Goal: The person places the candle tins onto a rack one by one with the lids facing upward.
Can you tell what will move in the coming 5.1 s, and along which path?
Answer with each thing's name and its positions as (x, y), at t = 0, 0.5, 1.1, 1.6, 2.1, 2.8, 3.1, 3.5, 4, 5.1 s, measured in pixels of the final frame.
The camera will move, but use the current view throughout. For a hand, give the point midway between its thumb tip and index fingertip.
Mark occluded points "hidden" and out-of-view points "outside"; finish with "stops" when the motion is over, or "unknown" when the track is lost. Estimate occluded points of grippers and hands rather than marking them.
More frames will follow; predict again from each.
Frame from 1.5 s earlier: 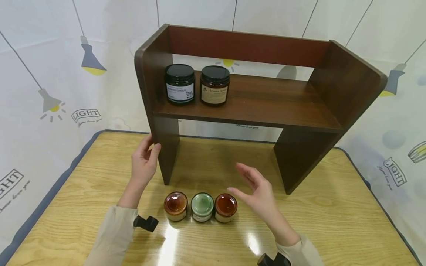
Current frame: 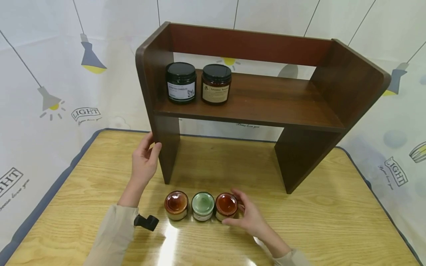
amber candle jar with tan label: (226, 206) (227, 206) (229, 206) (233, 202) (235, 201) (239, 198) (239, 195) (240, 192) (244, 185) (258, 156)
right hand: (226, 201) (223, 203) (225, 204) (229, 199) (230, 198) (234, 195) (235, 193) (236, 190) (240, 182) (250, 158)

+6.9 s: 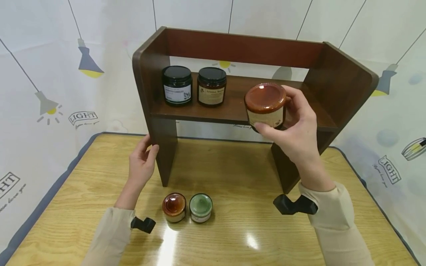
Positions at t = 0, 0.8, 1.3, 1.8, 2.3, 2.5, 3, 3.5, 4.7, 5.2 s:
amber candle jar with tan label: (266, 107) (262, 87) (258, 88) (249, 89) (246, 90) stops
right hand: (262, 108) (262, 89) (257, 82) (249, 82) (241, 85) (240, 85) (240, 86) (252, 86) (248, 136) (239, 153)

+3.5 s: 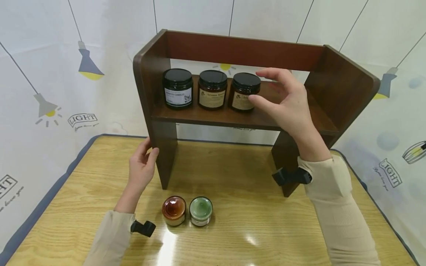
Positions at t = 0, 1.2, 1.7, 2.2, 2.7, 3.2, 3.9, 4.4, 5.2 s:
right hand: (253, 89) (249, 139) (240, 156) (225, 174) (213, 191) (207, 201) (201, 208) (201, 208) (205, 204)

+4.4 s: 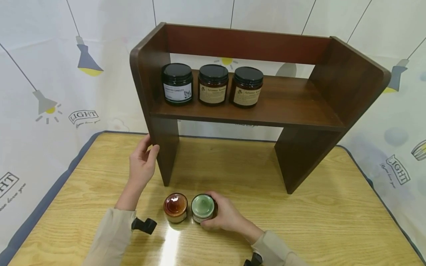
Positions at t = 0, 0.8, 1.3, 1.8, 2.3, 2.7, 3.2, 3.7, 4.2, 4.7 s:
green candle jar with white label: (203, 208) (208, 204) (221, 193) (233, 183) (247, 174) (256, 169) (273, 158) (286, 150) (300, 137) (324, 112)
right hand: (203, 206) (207, 201) (218, 190) (230, 181) (243, 173) (251, 168) (266, 158) (282, 150) (296, 135) (321, 113)

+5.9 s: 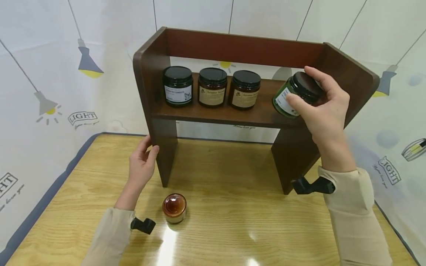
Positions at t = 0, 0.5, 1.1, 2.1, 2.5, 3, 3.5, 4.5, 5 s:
green candle jar with white label: (298, 95) (287, 94) (279, 95) stops
right hand: (293, 84) (283, 86) (275, 88) (285, 87) (289, 94) (282, 108) (271, 127) (237, 156) (222, 168)

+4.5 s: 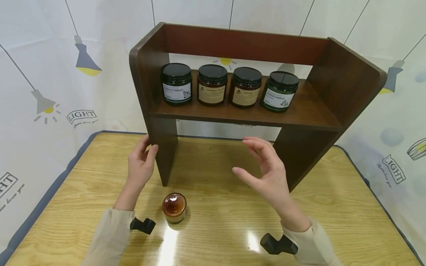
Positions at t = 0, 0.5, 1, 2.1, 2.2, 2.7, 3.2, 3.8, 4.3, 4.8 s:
right hand: (238, 156) (222, 168) (211, 176) (185, 198) (184, 199) (180, 201) (178, 203) (176, 205) (176, 205) (181, 202)

